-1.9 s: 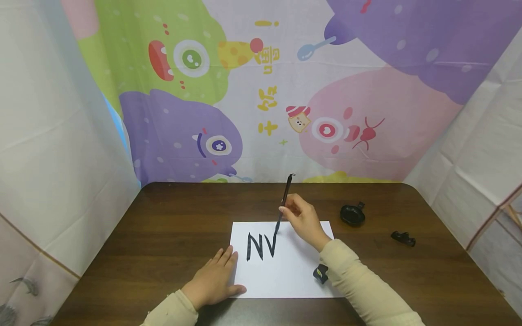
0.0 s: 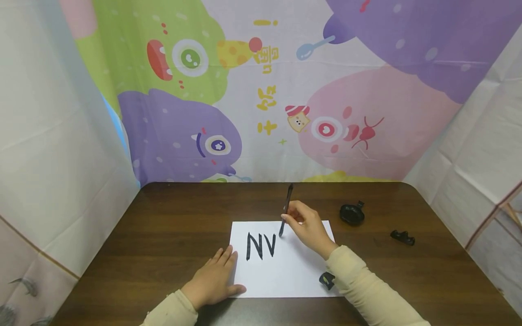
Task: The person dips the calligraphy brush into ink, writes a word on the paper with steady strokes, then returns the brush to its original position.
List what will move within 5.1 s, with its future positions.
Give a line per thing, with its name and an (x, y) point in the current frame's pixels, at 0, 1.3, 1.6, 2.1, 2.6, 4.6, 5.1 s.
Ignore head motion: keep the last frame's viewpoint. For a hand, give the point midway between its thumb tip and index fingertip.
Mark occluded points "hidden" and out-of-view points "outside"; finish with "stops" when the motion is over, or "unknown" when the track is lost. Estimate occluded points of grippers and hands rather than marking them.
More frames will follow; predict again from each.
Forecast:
black calligraphy brush: (285, 211) (286, 222) (285, 225) (286, 228) (292, 218) stops
right hand: (280, 212) (279, 223) (280, 226) (280, 230) (286, 221) stops

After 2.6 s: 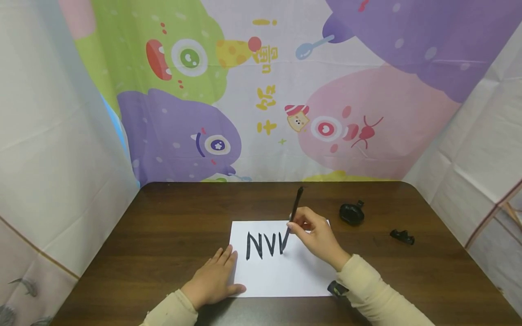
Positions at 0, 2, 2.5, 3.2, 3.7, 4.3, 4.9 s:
black calligraphy brush: (292, 217) (294, 212) (293, 216) (295, 220) (295, 224) (302, 213) (303, 204)
right hand: (286, 221) (287, 214) (287, 217) (288, 223) (288, 227) (295, 216) (296, 206)

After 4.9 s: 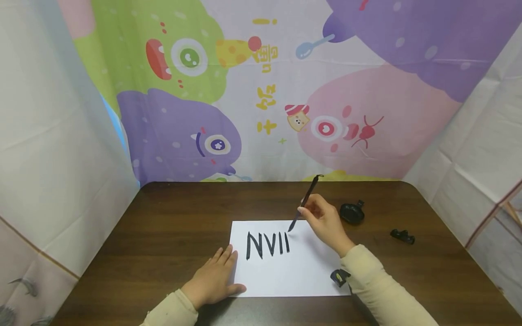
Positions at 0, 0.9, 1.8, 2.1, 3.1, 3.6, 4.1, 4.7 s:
black calligraphy brush: (303, 204) (300, 207) (303, 210) (303, 212) (295, 221) (289, 223) (305, 207) (317, 201)
right hand: (296, 206) (294, 207) (296, 211) (297, 213) (289, 223) (284, 225) (297, 211) (309, 204)

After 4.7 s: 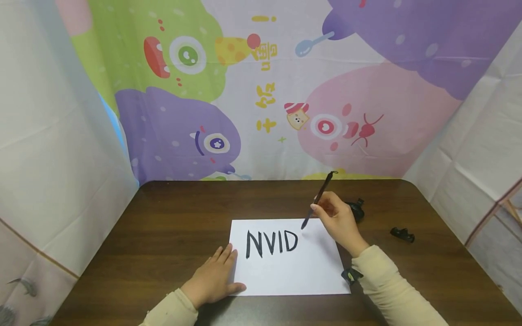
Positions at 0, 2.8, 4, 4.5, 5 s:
black calligraphy brush: (316, 200) (310, 218) (326, 202) (324, 204) (321, 206)
right hand: (308, 203) (303, 221) (317, 204) (315, 206) (313, 208)

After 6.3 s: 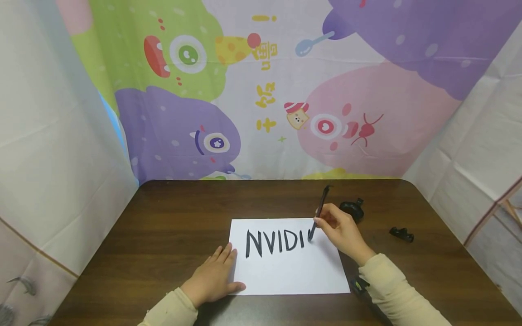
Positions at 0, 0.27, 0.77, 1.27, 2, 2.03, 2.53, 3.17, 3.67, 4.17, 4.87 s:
black calligraphy brush: (319, 213) (319, 216) (318, 220) (323, 214) (326, 205) (326, 205) (326, 207) (329, 212) (331, 215) (335, 217) (337, 219)
right hand: (310, 216) (310, 218) (309, 222) (314, 215) (318, 206) (318, 206) (318, 208) (320, 212) (323, 217) (327, 221) (328, 223)

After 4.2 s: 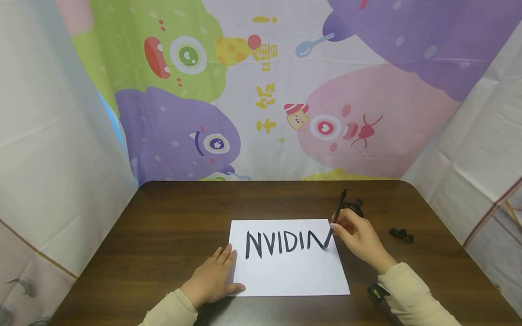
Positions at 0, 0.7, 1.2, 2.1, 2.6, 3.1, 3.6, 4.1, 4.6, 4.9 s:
black calligraphy brush: (335, 218) (337, 220) (343, 212) (334, 208) (332, 211) (329, 213) (328, 213) (329, 214) (330, 213) (335, 207)
right hand: (327, 222) (328, 224) (334, 214) (324, 211) (322, 212) (318, 216) (319, 216) (320, 216) (322, 215) (327, 209)

